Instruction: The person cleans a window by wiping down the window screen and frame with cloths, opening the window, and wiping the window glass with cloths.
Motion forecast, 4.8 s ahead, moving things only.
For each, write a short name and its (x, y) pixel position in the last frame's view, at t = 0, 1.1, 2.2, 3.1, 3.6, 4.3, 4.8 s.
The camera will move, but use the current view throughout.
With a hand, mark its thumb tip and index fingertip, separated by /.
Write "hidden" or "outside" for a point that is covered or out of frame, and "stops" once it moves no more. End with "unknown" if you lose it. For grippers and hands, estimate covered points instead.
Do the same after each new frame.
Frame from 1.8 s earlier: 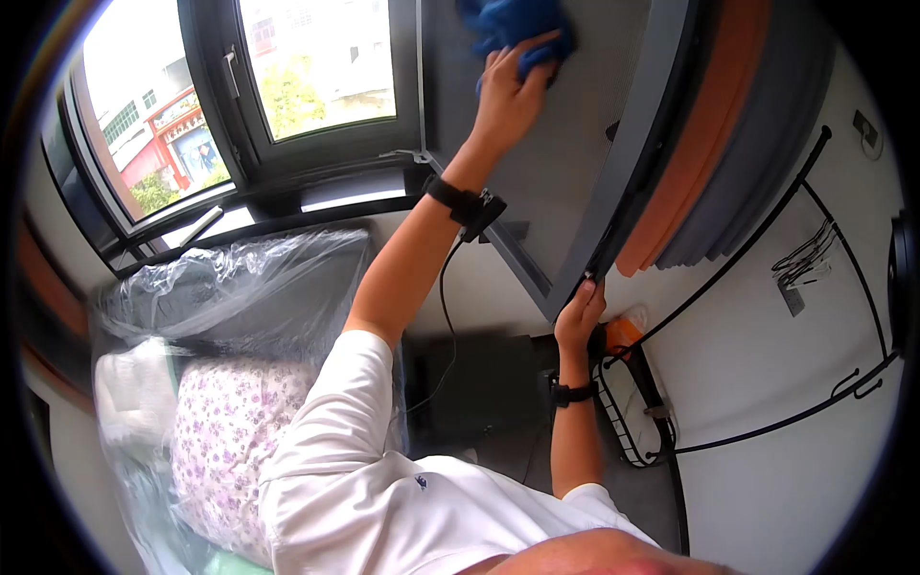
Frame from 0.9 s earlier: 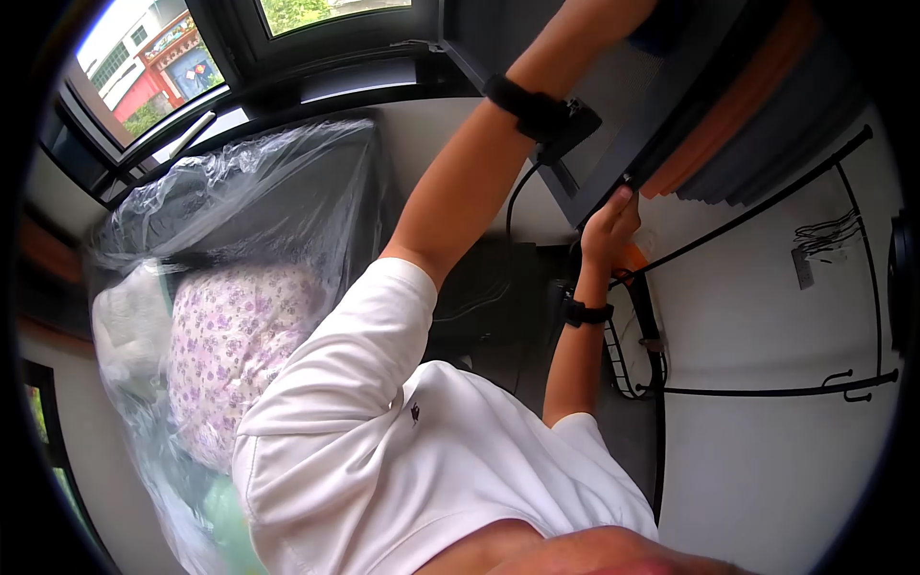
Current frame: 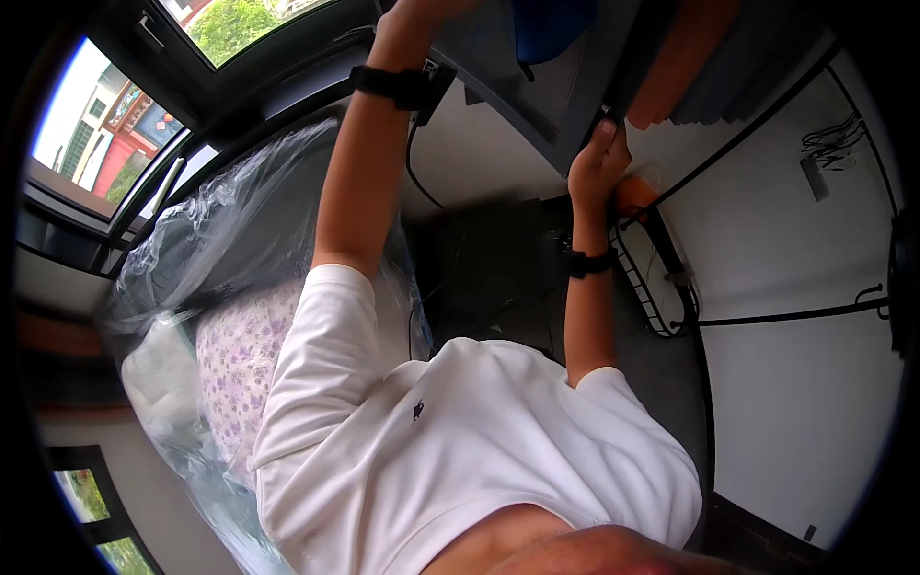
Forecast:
blue and gray cleaning cloth: hidden (481, 116) (480, 100) (451, 97) (401, 23) outside outside
gray-framed mesh window screen: hidden (539, 85) (553, 88) (586, 39) outside outside outside

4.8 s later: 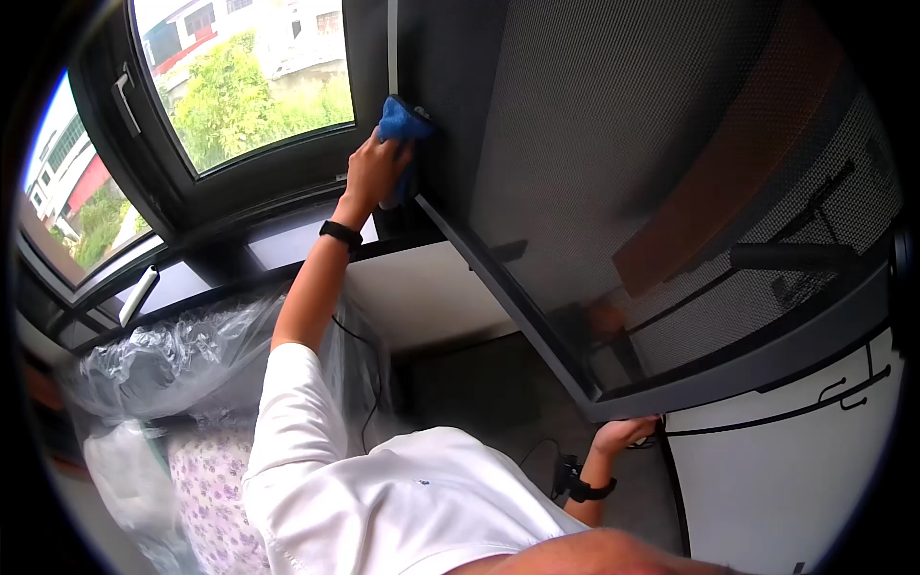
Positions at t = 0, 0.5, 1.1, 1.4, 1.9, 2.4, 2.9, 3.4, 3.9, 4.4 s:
blue and gray cleaning cloth: (404, 137) (409, 50) (405, 176) (386, 45) (402, 149) (376, 83) (468, 109) (463, 184) (510, 241) (529, 123)
gray-framed mesh window screen: (632, 194) (626, 192) (623, 197) (640, 206) (630, 223) (666, 339) (666, 339) (666, 339) (655, 331) (665, 330)
left hand: (408, 140)/(399, 135) outside (395, 161)/(385, 157) outside (416, 168)/(419, 129) (475, 51)/(469, 21) (468, 101)/(459, 42) (470, 198)/(458, 145) (508, 225)/(495, 191) (545, 34)/outside
right hand: (652, 416)/(631, 397) (658, 415)/(658, 384) (659, 412)/(632, 396) (650, 408)/(625, 394) (646, 408)/(644, 379) outside outside (708, 425)/(771, 388) (672, 391)/(727, 352) (672, 394)/(729, 351)

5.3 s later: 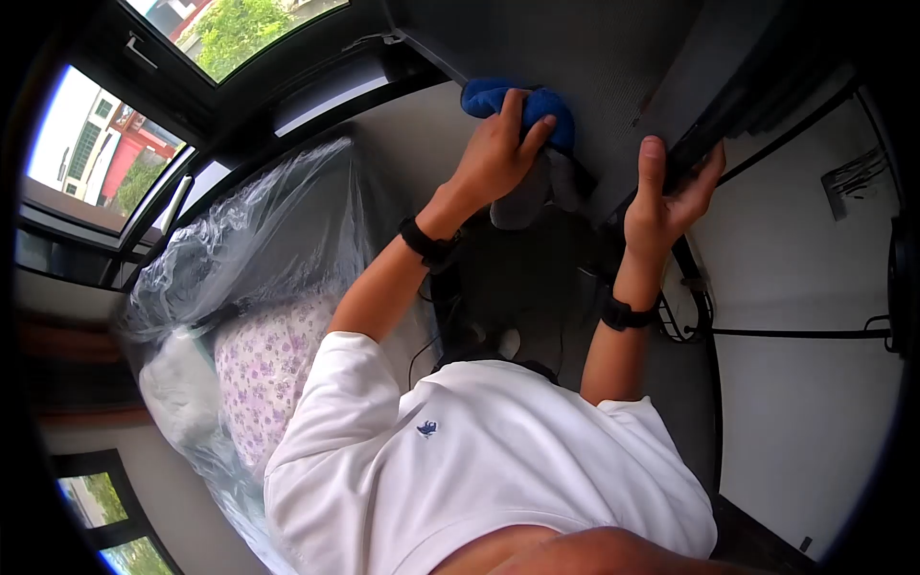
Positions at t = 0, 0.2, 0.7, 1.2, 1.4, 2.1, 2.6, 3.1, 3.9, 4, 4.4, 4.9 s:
blue and gray cleaning cloth: (529, 137) (504, 34) (463, 153) (263, 303) (229, 307) (192, 314) (344, 79) (328, 73) (301, 110) (344, 41) (268, 63) (340, 108)
gray-framed mesh window screen: (589, 72) (595, 87) (518, 99) (206, 139) (187, 144) (191, 156) (192, 133) (198, 127) (217, 122) (215, 120) (217, 110) (215, 101)
left hand: (550, 112)/(528, 92) (496, 9)/outside (448, 148)/(455, 123) (234, 301)/(241, 261) (201, 327)/(196, 285) (190, 383)/(162, 348) (234, 259)/(181, 242) (233, 248)/(194, 242) (183, 227)/(173, 228) (180, 223)/(171, 222) (169, 210)/(165, 208) (166, 221)/(171, 202)
right hand: (648, 138)/(696, 109) (659, 158)/(675, 119) (556, 275)/(568, 150) (270, 303)/(223, 242) (248, 284)/(196, 250) (258, 339)/(217, 312) (348, 88)/(352, 63) (329, 98)/(324, 75) (322, 103)/(308, 84) (348, 53)/(348, 38) (291, 62)/(294, 44) (324, 107)/(339, 112)

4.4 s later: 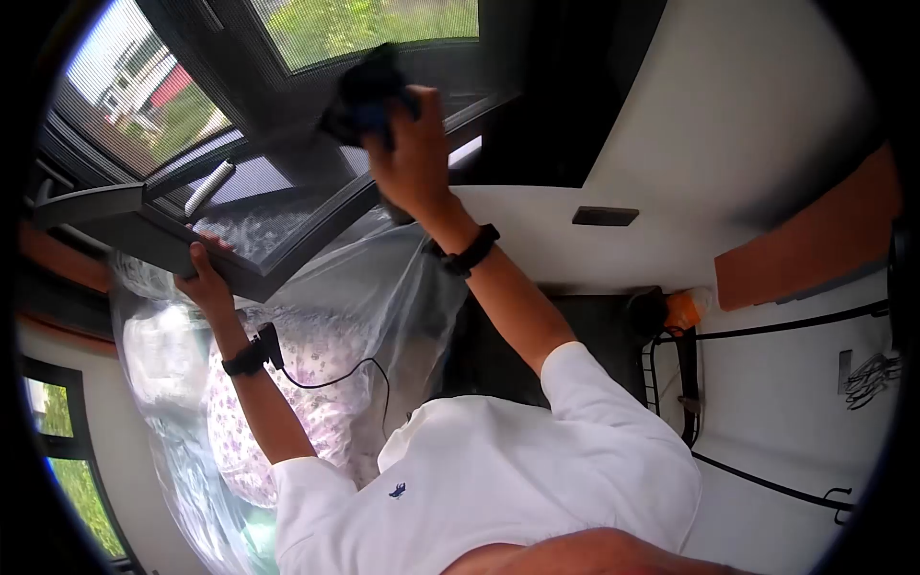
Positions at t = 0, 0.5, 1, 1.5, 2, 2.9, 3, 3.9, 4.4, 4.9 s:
blue and gray cleaning cloth: (368, 101) (436, 187) (470, 562) (616, 547) (454, 222) (535, 93) (535, 94) (557, 107) (620, 266) (584, 435)
gray-framed mesh window screen: (280, 115) (285, 103) (383, 216) (720, 238) (800, 250) (685, 204) (684, 198) (806, 280) (780, 219) (719, 239)
left hand: (194, 239)/(190, 226) (188, 253)/(199, 224) (364, 536)/(407, 441) (592, 558)/(639, 479) (406, 172)/(393, 172) (536, 112)/(526, 74) (534, 110)/(524, 76) (559, 108)/(560, 84) (632, 307)/(633, 252) (614, 457)/(625, 431)
right hand: (399, 113)/(410, 88) (419, 181)/(432, 187) (469, 557)/(479, 553) (609, 548)/(674, 557) (649, 498)/(742, 521) (672, 496)/(739, 521) (671, 500)/(737, 524) (663, 500)/(742, 511) (660, 468)/(732, 438) (649, 479)/(699, 437)

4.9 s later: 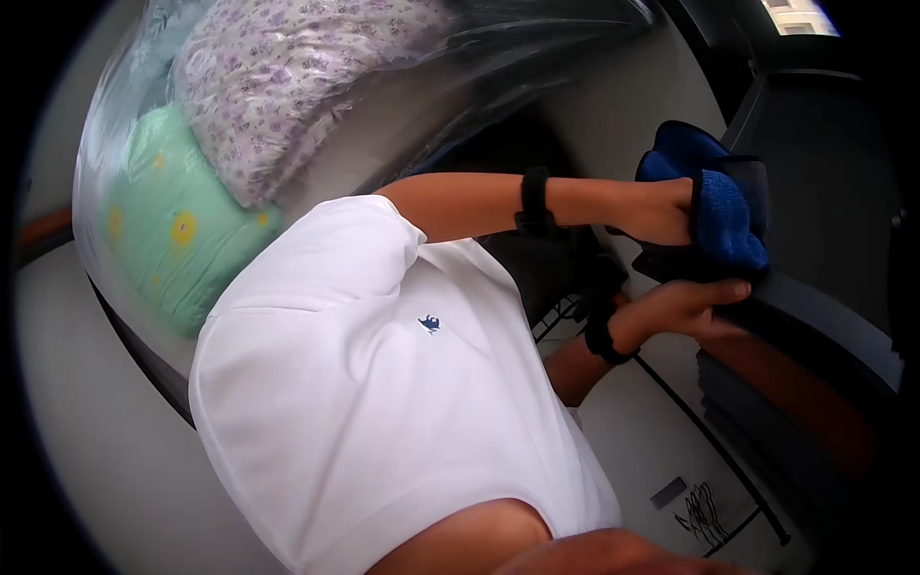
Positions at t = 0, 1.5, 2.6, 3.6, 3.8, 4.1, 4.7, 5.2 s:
blue and gray cleaning cloth: (707, 204) outside outside outside outside (705, 38) (705, 18) (709, 60)
gray-framed mesh window screen: (819, 230) (809, 185) stops
left hand: (709, 247)/(738, 233) outside outside outside outside (736, 38)/(733, 36) outside outside
right hand: (740, 284)/(765, 299) outside outside outside outside (694, 17)/(720, 24) (703, 7)/(717, 15) (729, 70)/(741, 80)

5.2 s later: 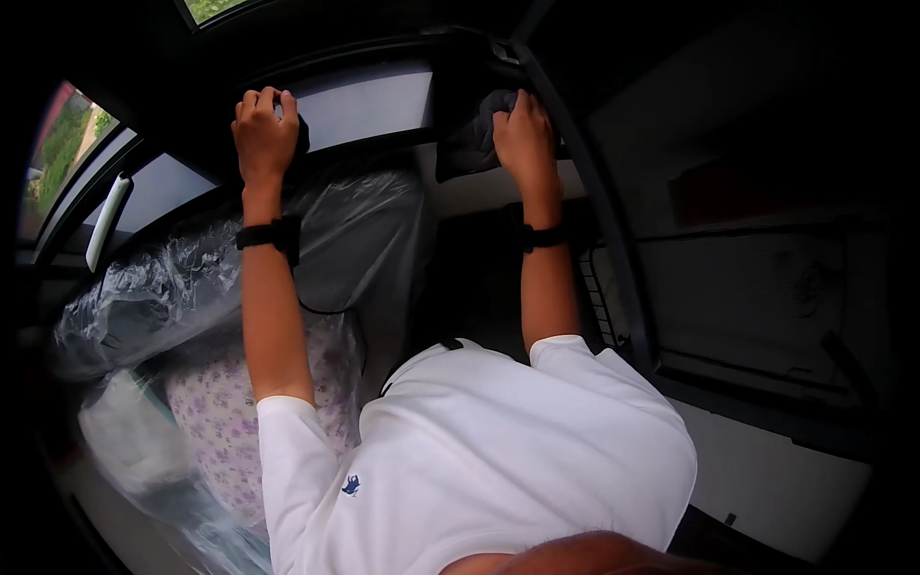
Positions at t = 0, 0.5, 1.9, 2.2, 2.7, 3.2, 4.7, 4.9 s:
blue and gray cleaning cloth: (486, 132) (453, 118) (305, 77) (397, 71) (415, 55) (368, 37) (470, 25) (480, 25)
left hand: (286, 91)/(278, 94) (288, 89)/(281, 94) (272, 104)/(284, 83) (289, 105)/(301, 97) (255, 92)/(267, 84) unknown
right hand: (510, 117)/(523, 97) (451, 88)/(451, 67) (310, 97)/(309, 64) (382, 81)/(405, 41) (422, 58)/(426, 34) (326, 53)/(324, 32) (467, 19)/(490, 6) (460, 21)/(488, 10)

